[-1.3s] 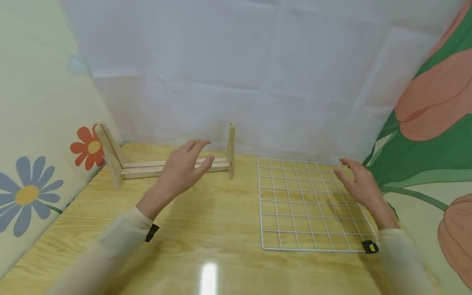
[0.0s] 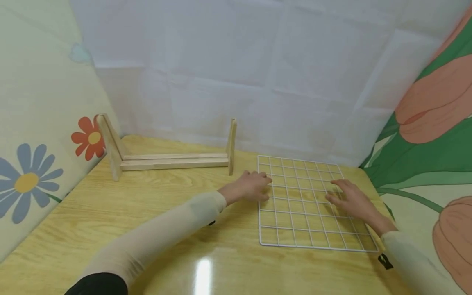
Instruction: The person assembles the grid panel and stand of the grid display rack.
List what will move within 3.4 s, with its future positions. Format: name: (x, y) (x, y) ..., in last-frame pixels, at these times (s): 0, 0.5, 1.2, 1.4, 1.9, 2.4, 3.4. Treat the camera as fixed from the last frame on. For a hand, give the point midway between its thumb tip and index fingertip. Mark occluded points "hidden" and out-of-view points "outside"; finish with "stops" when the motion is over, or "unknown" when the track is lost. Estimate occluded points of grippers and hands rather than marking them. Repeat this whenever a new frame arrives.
white wire grid panel: (308, 198) (308, 198) (309, 199) (310, 200) (311, 202) (308, 199) (304, 180)
left hand: (255, 188) (251, 192) (249, 194) (249, 195) (255, 196) (251, 191) (244, 158)
right hand: (312, 187) (312, 188) (320, 191) (323, 192) (321, 195) (320, 191) (325, 177)

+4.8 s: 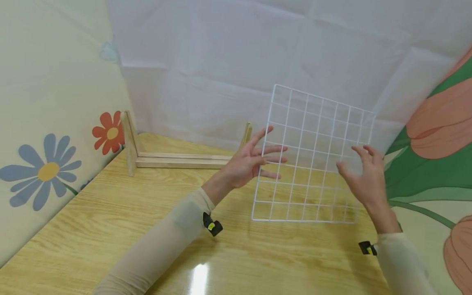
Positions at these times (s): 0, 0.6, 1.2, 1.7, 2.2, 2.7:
white wire grid panel: hidden (313, 153) (314, 154) (315, 155) (317, 154) (325, 151)

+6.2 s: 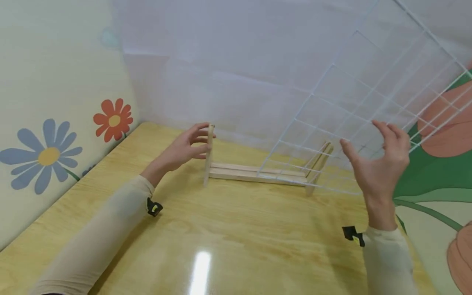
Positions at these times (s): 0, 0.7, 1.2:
white wire grid panel: hidden (363, 87) (347, 71)

